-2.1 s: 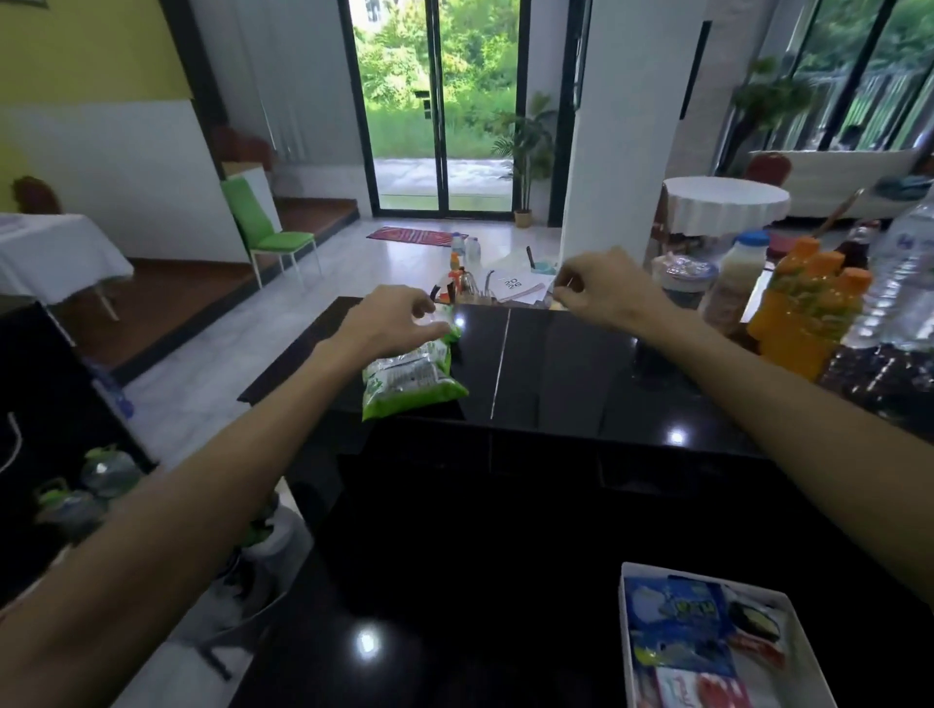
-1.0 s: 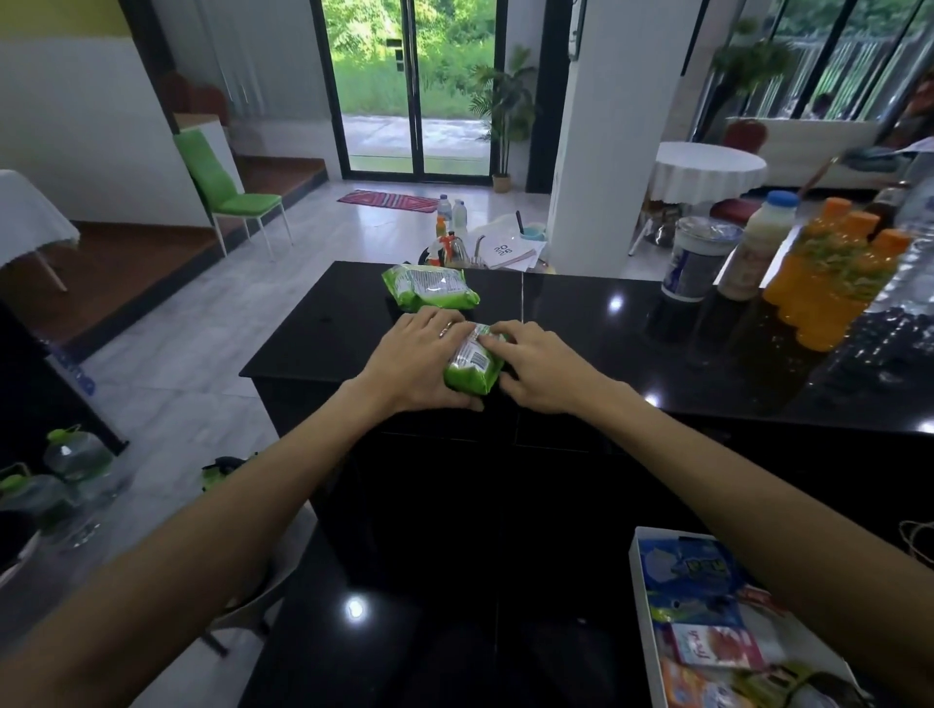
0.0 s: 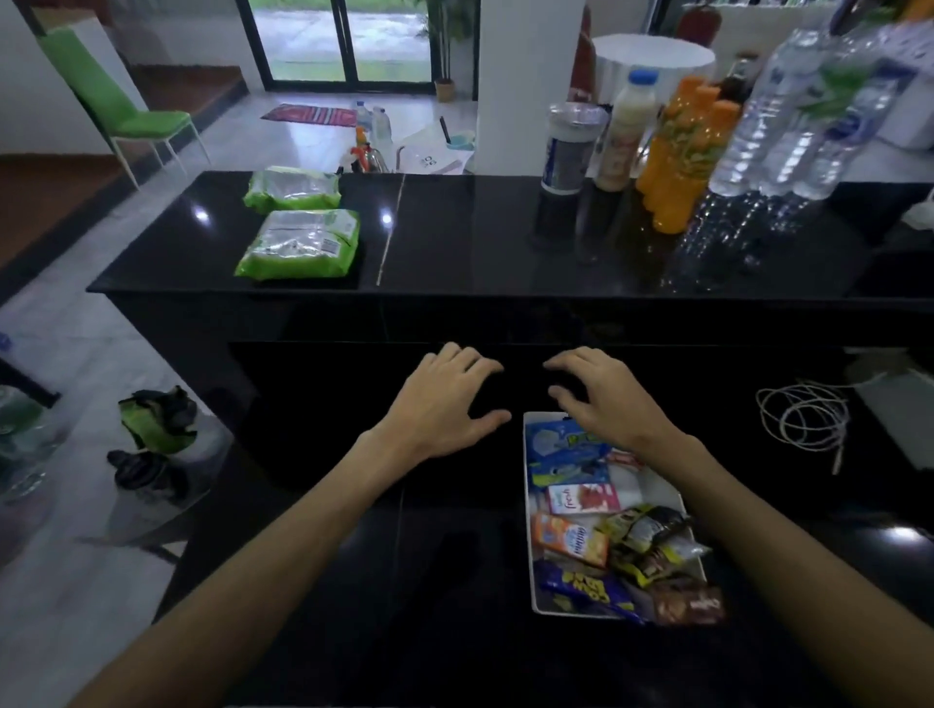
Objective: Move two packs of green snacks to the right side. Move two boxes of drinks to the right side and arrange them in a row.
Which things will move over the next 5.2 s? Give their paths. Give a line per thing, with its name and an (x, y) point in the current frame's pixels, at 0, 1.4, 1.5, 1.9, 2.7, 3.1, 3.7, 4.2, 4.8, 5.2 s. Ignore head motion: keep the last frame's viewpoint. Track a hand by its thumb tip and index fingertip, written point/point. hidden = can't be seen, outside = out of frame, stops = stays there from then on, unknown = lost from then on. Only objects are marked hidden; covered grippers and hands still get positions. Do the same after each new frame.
orange drink carton: (571, 539) (586, 539) (588, 534) (578, 504) (608, 298) (581, 204) (559, 222) (574, 212) (577, 196) (566, 201)
pink and white drink carton: (582, 499) (577, 494) (578, 493) (602, 469) (674, 292) (620, 219) (622, 215) (633, 214) (624, 211) (591, 193)
left hand: (510, 414)/(498, 365) (572, 550)/(558, 504) (584, 550)/(559, 503) (574, 518)/(569, 479) (603, 322)/(598, 268) (583, 233)/(571, 180) (540, 252)/(531, 206) (597, 223)/(576, 204) (595, 198)/(549, 150) (577, 244)/(553, 204)
right hand: (553, 390)/(548, 365) (573, 514)/(577, 471) (574, 513)/(580, 472) (610, 493)/(612, 461) (665, 320)/(678, 275) (612, 243)/(623, 202) (616, 241)/(630, 201) (620, 242)/(644, 204) (599, 243)/(617, 207) (583, 228)/(593, 203)

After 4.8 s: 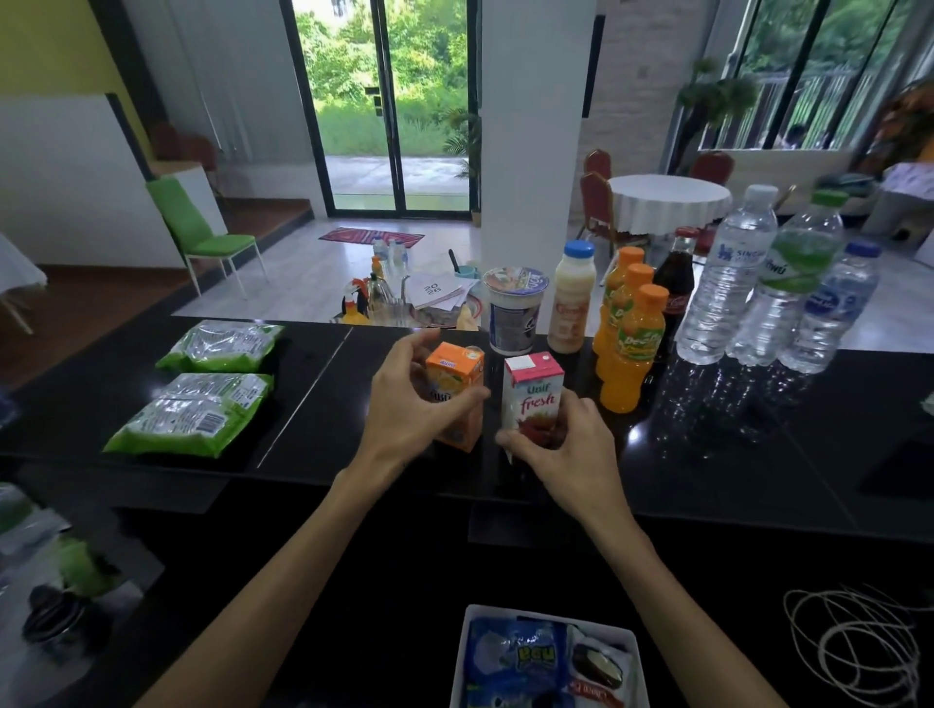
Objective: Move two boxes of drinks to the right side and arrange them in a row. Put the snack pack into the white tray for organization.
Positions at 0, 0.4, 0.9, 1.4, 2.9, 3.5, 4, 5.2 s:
green snack bag: (191, 413) (191, 413) (191, 413) (191, 413) (191, 413) (191, 413) (201, 416) (318, 401)
green snack bag: (220, 346) (220, 346) (220, 346) (220, 346) (220, 346) (220, 346) (227, 349) (235, 370)
orange drink carton: (455, 394) (456, 392) (431, 389) (423, 347) (449, 318) stops
pink and white drink carton: (533, 401) (511, 369) (473, 343) (450, 309) (450, 275) stops
left hand: (485, 392)/(445, 333) (477, 435)/(458, 385) (442, 418)/(424, 381) (428, 368)/(416, 342) (439, 355)/(432, 331) (269, 363)/(265, 313) (151, 366)/(169, 325) (220, 359)/(252, 336)
right hand: (500, 437)/(533, 390) (502, 407)/(516, 378) (476, 385)/(473, 359) (454, 351)/(452, 333) (454, 355)/(465, 346) (353, 381)/(359, 362) (206, 383)/(270, 380) (267, 369)/(314, 337)

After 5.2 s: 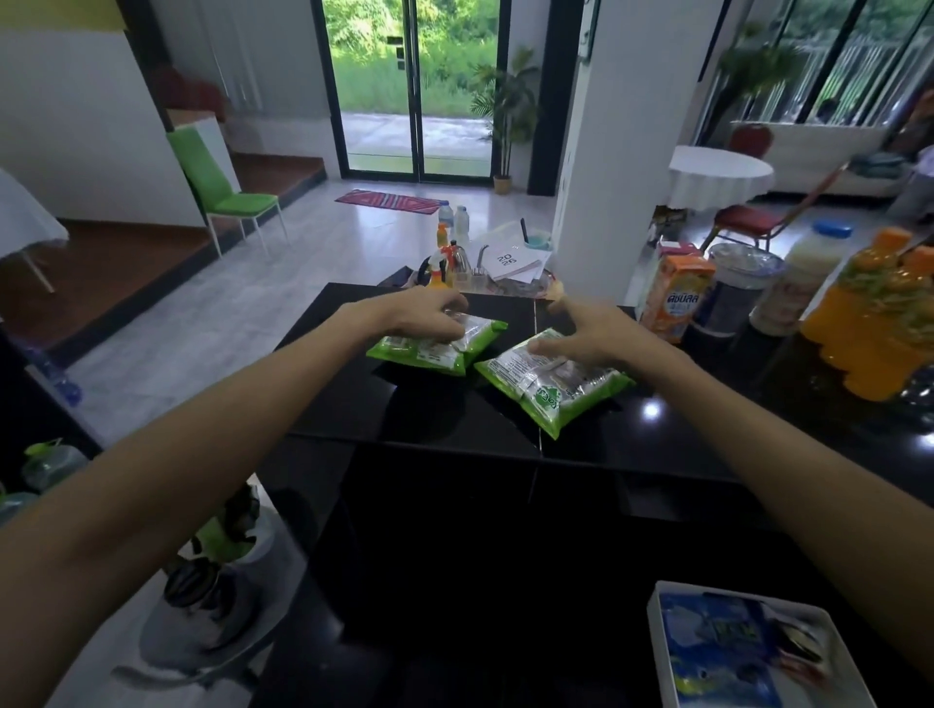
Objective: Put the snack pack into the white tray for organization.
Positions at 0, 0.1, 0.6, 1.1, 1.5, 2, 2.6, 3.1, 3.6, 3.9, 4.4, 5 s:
green snack bag: (555, 381) (555, 380) (540, 396) (578, 445) (823, 588) (902, 690) (774, 706) outside outside outside (762, 705) outside
green snack bag: (438, 345) (431, 346) (443, 369) (483, 433) (705, 658) outside outside outside outside outside outside outside
left hand: (460, 334)/(464, 309) (456, 337)/(455, 306) (456, 453)/(446, 337) (455, 472)/(472, 396) (659, 689)/(672, 599) outside outside outside outside outside/(747, 679) (718, 689)/(723, 635) outside
right hand: (527, 347)/(548, 314) (529, 343)/(553, 320) (529, 483)/(531, 373) (592, 490)/(575, 425) (844, 624)/(829, 545) outside/(890, 636) outside/(768, 664) outside outside outside/(822, 693) (824, 685)/(802, 648) outside

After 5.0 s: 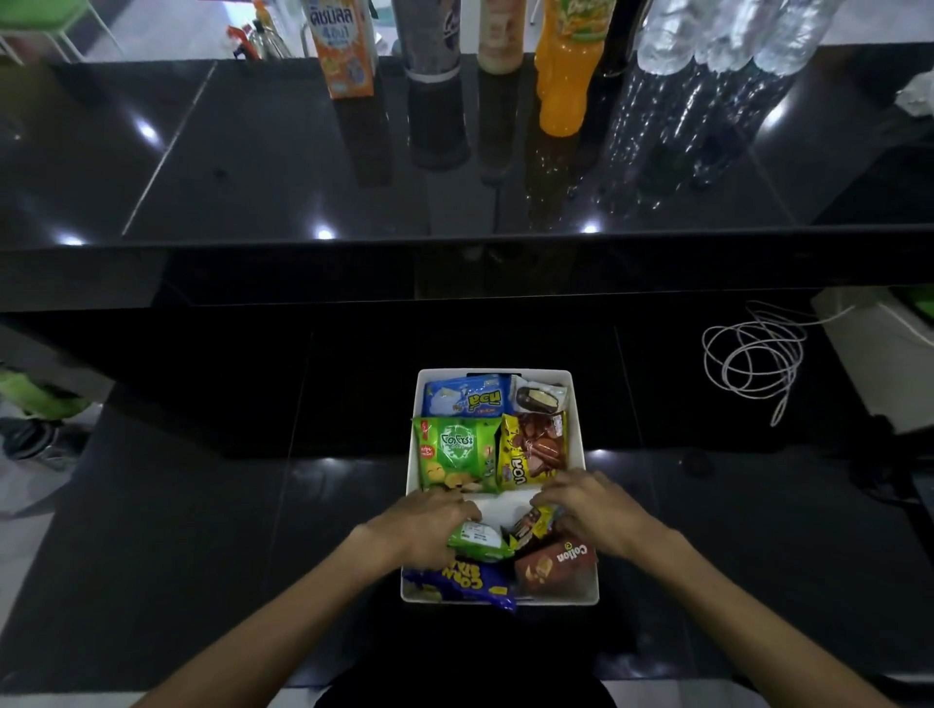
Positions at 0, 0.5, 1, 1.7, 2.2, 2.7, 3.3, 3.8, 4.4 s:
green snack bag: (476, 540) (487, 478) (483, 483) (444, 610) stops
white plastic tray: (498, 486) (498, 486) (498, 486) (498, 486) (498, 486) (498, 486) (502, 483) (499, 479) (415, 518)
purple snack bag: (463, 582) (463, 582) (463, 582) (482, 579) (484, 527) (483, 506) (465, 507) (464, 506) (387, 552)
brown Collon box: (555, 563) (555, 563) (550, 559) (537, 472) (539, 479) (544, 482) (550, 484) (551, 482) (469, 496)
yellow snack packet with red lettering: (534, 524) (534, 462) (545, 464) stops
left hand: (449, 550)/(479, 513) (469, 480)/(481, 439) (466, 481)/(471, 449) (468, 622)/(485, 550) (443, 540)/(463, 512) (445, 524)/(461, 491) (473, 540)/(387, 471) (460, 535)/(419, 473) (384, 589)/(349, 543)
right hand: (558, 515)/(531, 492) (544, 459)/(543, 434) (551, 575)/(539, 507) (556, 504)/(560, 459) (550, 511)/(557, 463) (557, 514)/(558, 467) (544, 521)/(571, 478) (538, 519)/(559, 470) (466, 532)/(478, 470)

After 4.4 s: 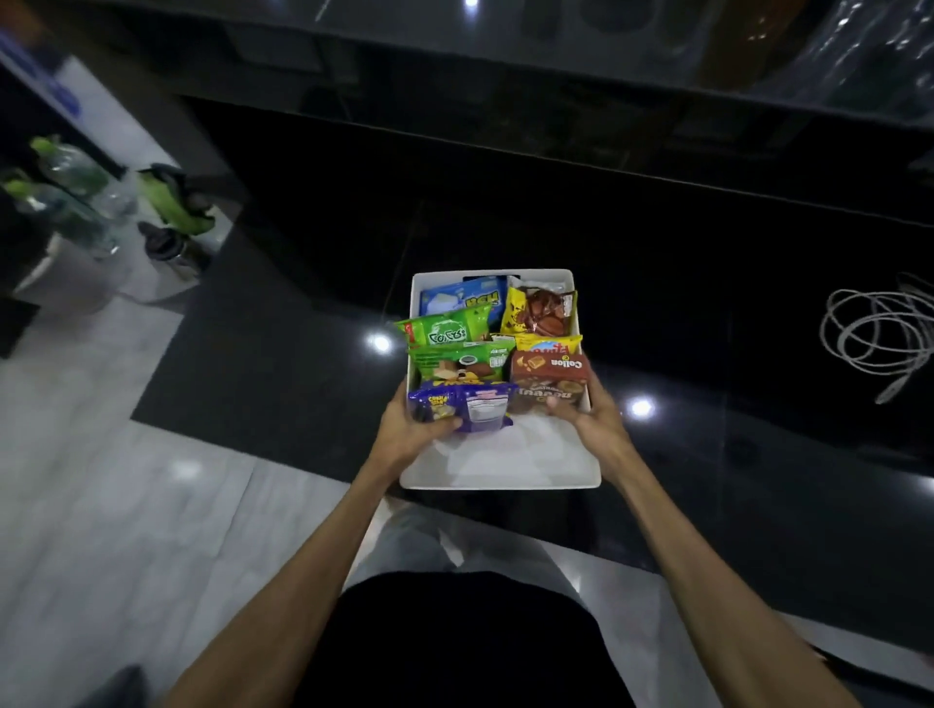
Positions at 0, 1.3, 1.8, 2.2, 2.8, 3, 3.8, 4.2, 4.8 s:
white plastic tray: (498, 381) outside outside outside outside outside stops
purple snack bag: (461, 406) outside outside outside outside outside outside outside outside
brown Collon box: (549, 378) outside outside outside outside outside outside outside outside
left hand: (461, 427)/(435, 386) outside outside outside outside outside outside outside outside
right hand: (544, 403)/(567, 354) outside outside outside outside outside outside outside outside

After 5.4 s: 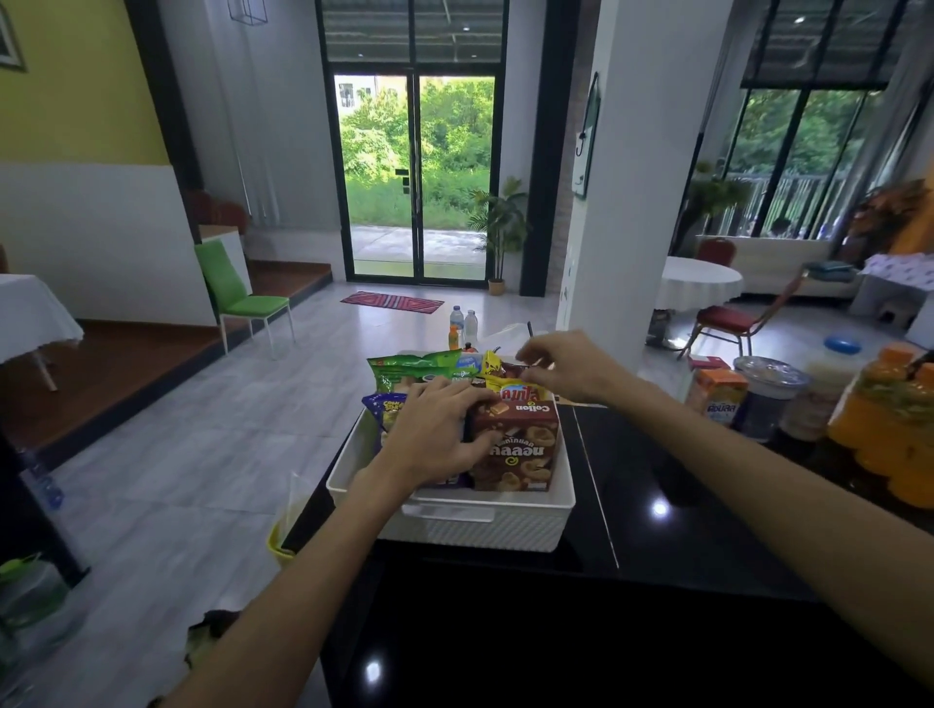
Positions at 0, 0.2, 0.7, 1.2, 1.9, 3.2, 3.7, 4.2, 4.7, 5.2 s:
yellow and brown chocolate snack packet: (504, 366) (504, 366) (504, 366) (504, 366) hidden (514, 376) (517, 365) (506, 356) (485, 373) (516, 358)
yellow snack packet with red lettering: (520, 391) (509, 388) (531, 382) (532, 359) (522, 359) hidden hidden hidden hidden hidden
right hand: (519, 377)/(520, 361) (499, 387)/(501, 375) (517, 368)/(518, 353) (545, 308)/(541, 314) (516, 324)/(533, 332) (512, 363)/(512, 357) (515, 344)/(519, 344) (539, 364)/(534, 343) (489, 364)/(503, 357) (513, 327)/(514, 334)

